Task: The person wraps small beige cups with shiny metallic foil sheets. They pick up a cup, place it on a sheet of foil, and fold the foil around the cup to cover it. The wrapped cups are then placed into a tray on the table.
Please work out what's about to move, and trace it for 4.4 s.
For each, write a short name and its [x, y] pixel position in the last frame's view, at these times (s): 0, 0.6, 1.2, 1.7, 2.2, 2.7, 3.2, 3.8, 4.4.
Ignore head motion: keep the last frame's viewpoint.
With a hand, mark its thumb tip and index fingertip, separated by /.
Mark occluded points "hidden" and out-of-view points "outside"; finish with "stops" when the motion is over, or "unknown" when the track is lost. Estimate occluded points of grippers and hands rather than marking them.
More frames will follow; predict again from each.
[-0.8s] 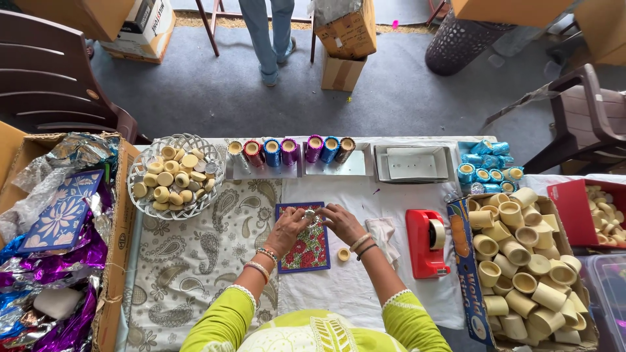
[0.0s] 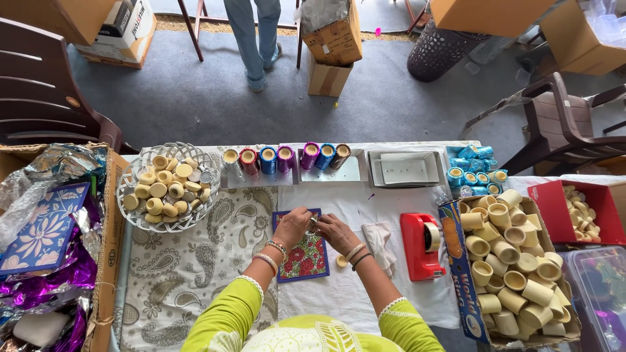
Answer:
left hand: [309, 219]/[307, 220] [303, 222]/[307, 219] [304, 222]/[306, 221] [309, 220]/[307, 221] [303, 235]/[304, 229] [298, 230]/[302, 227] [305, 219]/[304, 215] [296, 227]/[302, 226] [307, 219]/[304, 215]
right hand: [317, 233]/[314, 228] [311, 222]/[314, 217] [313, 220]/[315, 214] [318, 233]/[314, 228] [316, 234]/[312, 229] stops

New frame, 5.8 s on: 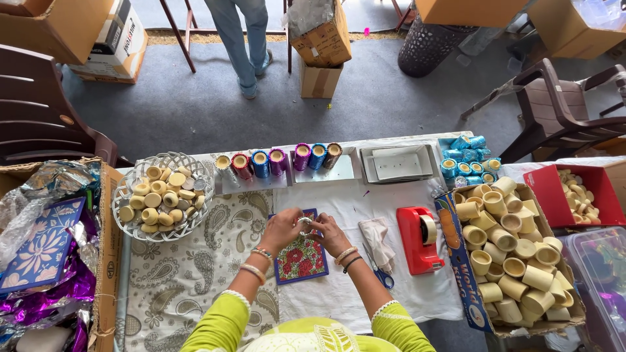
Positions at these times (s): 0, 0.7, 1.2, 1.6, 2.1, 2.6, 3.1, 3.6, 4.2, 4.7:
small round beige cap: hidden hidden hidden [320, 227] [301, 222] [303, 223] [303, 222] [305, 225] stops
left hand: [301, 222]/[298, 216] [294, 231]/[295, 227] [298, 237]/[299, 225] [300, 239]/[300, 223] [296, 236]/[296, 220] [301, 225]/[297, 219] [301, 222]/[297, 219] [306, 230]/[300, 219] stops
right hand: [308, 237]/[306, 227] [309, 235]/[307, 227] [331, 262]/[331, 248] [316, 232]/[322, 221] [301, 236]/[301, 219] [308, 227]/[306, 216] [309, 225]/[307, 217] [310, 228]/[312, 217] [320, 221]/[314, 218] [313, 222]/[310, 219]

